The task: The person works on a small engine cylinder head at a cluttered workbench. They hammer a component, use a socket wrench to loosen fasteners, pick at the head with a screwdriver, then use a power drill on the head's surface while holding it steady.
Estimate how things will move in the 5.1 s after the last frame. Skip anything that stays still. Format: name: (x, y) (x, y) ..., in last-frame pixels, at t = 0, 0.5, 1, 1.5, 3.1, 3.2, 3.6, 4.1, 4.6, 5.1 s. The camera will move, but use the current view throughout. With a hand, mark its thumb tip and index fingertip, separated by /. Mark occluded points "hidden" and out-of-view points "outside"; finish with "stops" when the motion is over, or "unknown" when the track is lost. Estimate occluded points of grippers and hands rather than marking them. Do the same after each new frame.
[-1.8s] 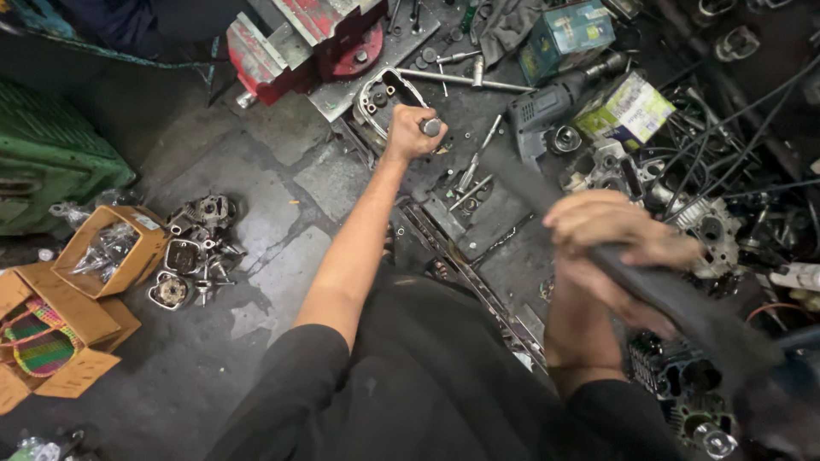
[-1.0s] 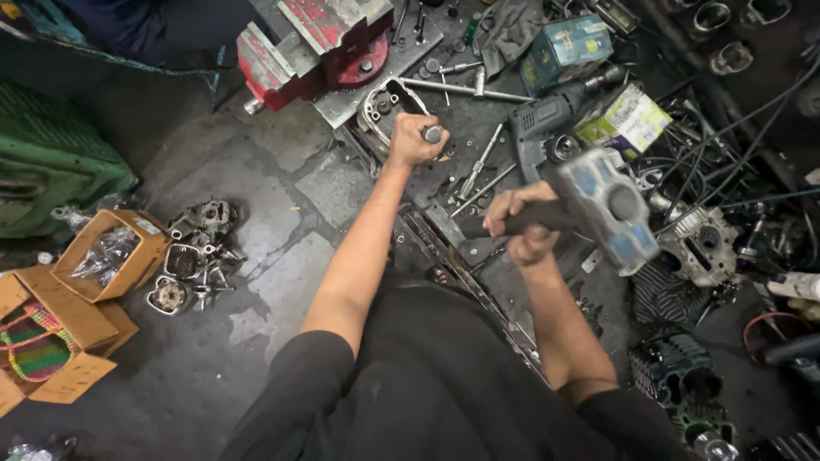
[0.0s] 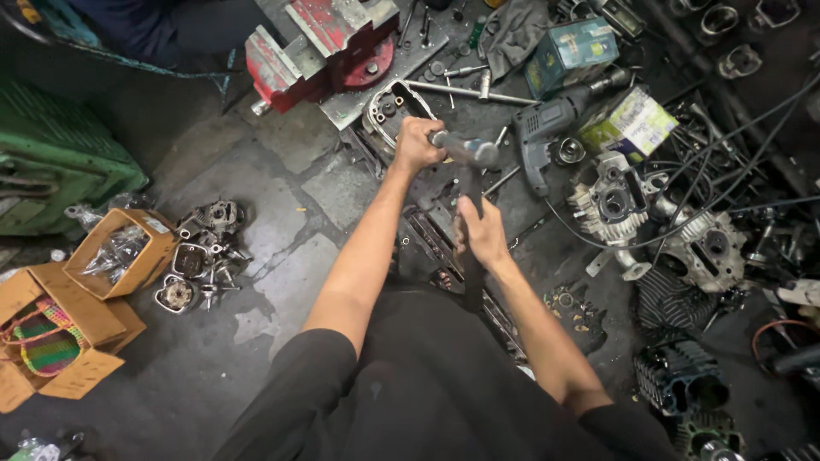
steel hammer with dark handle: (470, 188) (469, 184) (470, 179) (481, 182) (531, 242) (530, 238) (546, 237) stops
aluminium cylinder head: (396, 115) (396, 115) (396, 115) (396, 115) (396, 115) (396, 115) (405, 116) (403, 193) (464, 204) (496, 242)
thick steel punch: (434, 137) (433, 134) (434, 135) (435, 135) hidden hidden (426, 70) stops
right hand: (463, 201)/(461, 214) (460, 197)/(461, 211) (463, 197)/(461, 210) (471, 197)/(463, 209) (527, 266)/(542, 247) (527, 260)/(541, 245) (495, 235)/(504, 218) (489, 238)/(489, 218) (530, 231)/(530, 218) (520, 268)/(522, 257)

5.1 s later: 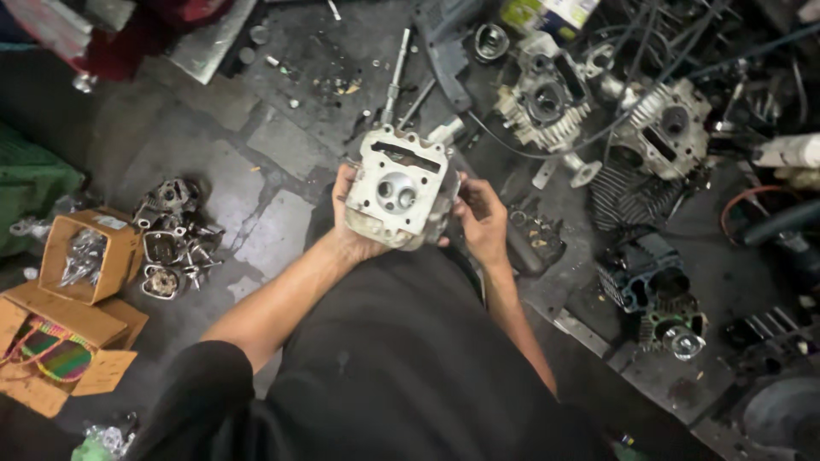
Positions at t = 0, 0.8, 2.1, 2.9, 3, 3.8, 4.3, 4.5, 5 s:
aluminium cylinder head: (400, 190) (349, 123) (339, 104) (356, 107) (357, 107) (360, 102) (358, 90) (357, 85) (362, 84)
left hand: (341, 157)/(431, 152) (312, 82)/(393, 104) (306, 69)/(362, 79) (330, 66)/(390, 87) (336, 70)/(395, 90) (339, 64)/(398, 89) (332, 54)/(396, 76) (326, 45)/(396, 68) (319, 39)/(394, 67)
right hand: (458, 199)/(459, 185) (413, 155)/(421, 130) (369, 173)/(392, 130) (363, 182)/(397, 155) (364, 186)/(400, 158) (364, 176)/(395, 144) (365, 170)/(399, 134) (353, 169)/(394, 119) (356, 192)/(415, 128)

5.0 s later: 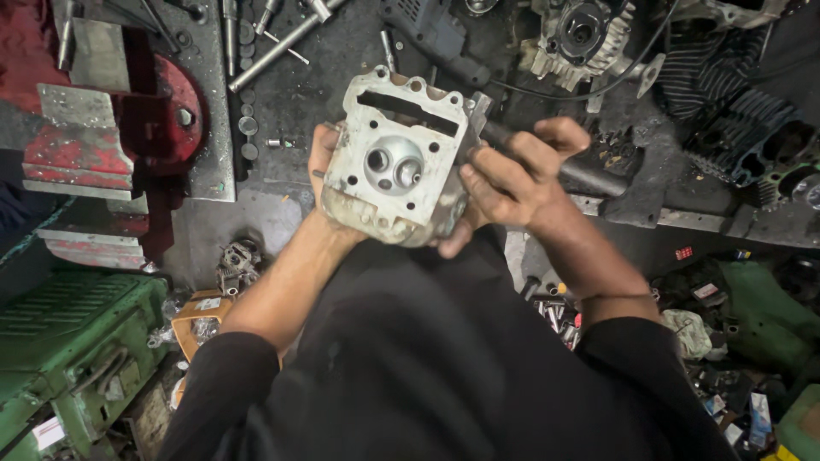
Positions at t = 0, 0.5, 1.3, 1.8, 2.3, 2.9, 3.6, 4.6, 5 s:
aluminium cylinder head: (397, 159) (396, 142) (399, 135) (368, 147) (343, 163) (348, 166) (322, 154) (316, 136) (328, 137)
left hand: (323, 127)/(404, 101) (312, 123)/(421, 77) (316, 120)/(397, 62) (275, 118)/(372, 58) (248, 148)/(314, 92) (262, 143)/(329, 92) (275, 117)/(332, 79) (284, 115)/(293, 80) (274, 126)/(310, 81)
right hand: (444, 258)/(472, 173) (451, 227)/(488, 148) (455, 201)/(486, 145) (435, 239)/(463, 154) (413, 200)/(419, 163) (410, 197)/(420, 169) (457, 152)/(463, 148) (430, 164)/(439, 159) (419, 182)/(418, 157)

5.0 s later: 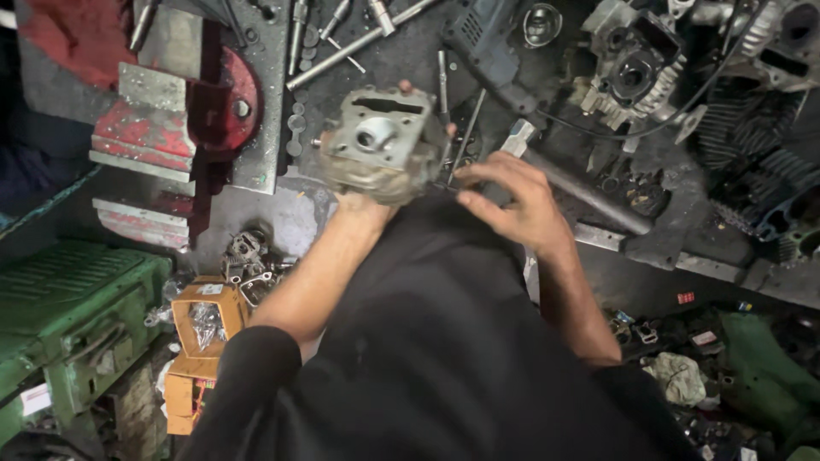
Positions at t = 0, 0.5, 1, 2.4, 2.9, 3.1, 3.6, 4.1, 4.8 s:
aluminium cylinder head: (379, 145) (391, 150) (422, 173) (385, 119) (396, 116) (391, 114) (408, 103) (411, 104) (396, 99)
green-handled screwdriver: hidden hidden hidden hidden hidden outside (459, 158) (460, 146) (428, 127)
left hand: (330, 128)/(372, 90) (337, 130)/(378, 92) (421, 207)/(421, 135) (408, 136)/(383, 91) (416, 132)/(394, 86) (412, 130)/(390, 85) (425, 116)/(404, 67) (426, 117)/(404, 67) (417, 108)/(344, 23)
right hand: (462, 198)/(464, 175) (444, 204)/(449, 184) (460, 163)/(447, 121) unknown

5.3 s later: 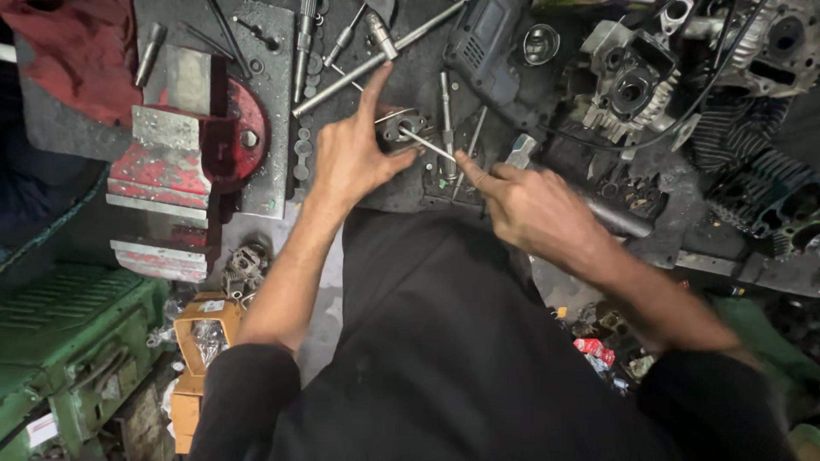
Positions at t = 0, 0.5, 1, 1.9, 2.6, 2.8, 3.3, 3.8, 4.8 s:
aluminium cylinder head: (397, 133) (404, 135) (411, 122) (420, 136) (416, 134) (412, 137) (414, 137) (455, 180) (448, 176)
green-handled screwdriver: (456, 159) (461, 154) (466, 146) (478, 158) (485, 159) (496, 175) (522, 186) (522, 171) (551, 200)
left hand: (413, 153)/(381, 63) (419, 155)/(390, 54) (421, 147)/(407, 32) (425, 162)/(444, 58) (422, 162)/(428, 54) (412, 167)/(398, 69) (422, 137)/(390, 103) (464, 181)/(429, 132) (454, 181)/(423, 133)
right hand: (499, 202)/(465, 152) (506, 200)/(467, 146) (504, 190)/(472, 140) (523, 207)/(481, 151) (491, 185)/(483, 148) (500, 196)/(499, 169) (533, 178)/(531, 190) (561, 185)/(544, 184) (598, 257)/(619, 253)

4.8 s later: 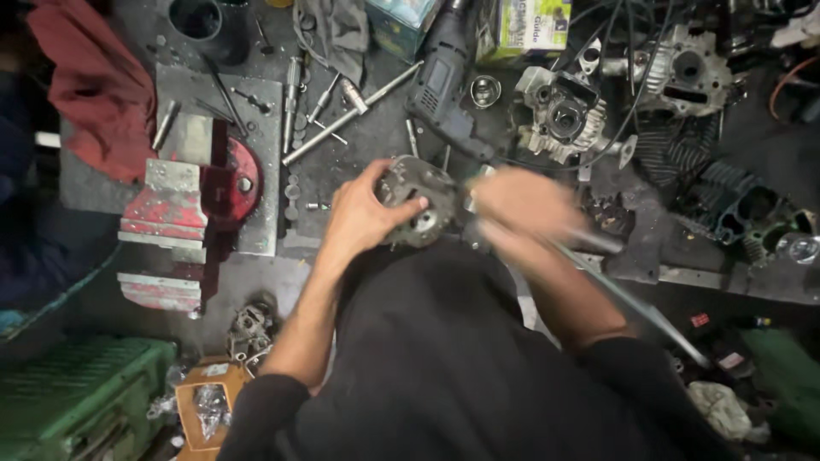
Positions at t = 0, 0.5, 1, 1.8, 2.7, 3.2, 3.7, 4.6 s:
aluminium cylinder head: (418, 202) (415, 218) (380, 197) (368, 194) stops
green-handled screwdriver: (477, 192) (459, 175) (470, 183) (312, 130) (377, 137) (395, 144) (379, 142) (279, 146)
long stepped steel rod: (413, 138) (413, 138) (413, 138) (416, 161) (541, 85) (483, 51) (484, 100) (485, 138)
left hand: (420, 204)/(392, 167) (413, 210)/(393, 172) (379, 185)/(347, 160) (287, 138)/(316, 112) (388, 145)/(387, 130) (403, 149)/(407, 138) (393, 151)/(392, 141) (267, 159)/(296, 146)
right hand: (517, 231)/(545, 234) (470, 177)/(477, 182) (475, 195)/(468, 170) (416, 182)/(435, 165) (523, 110)/(541, 72) (452, 63)/(450, 47) (640, 142)/(615, 145) (476, 161)/(479, 137)

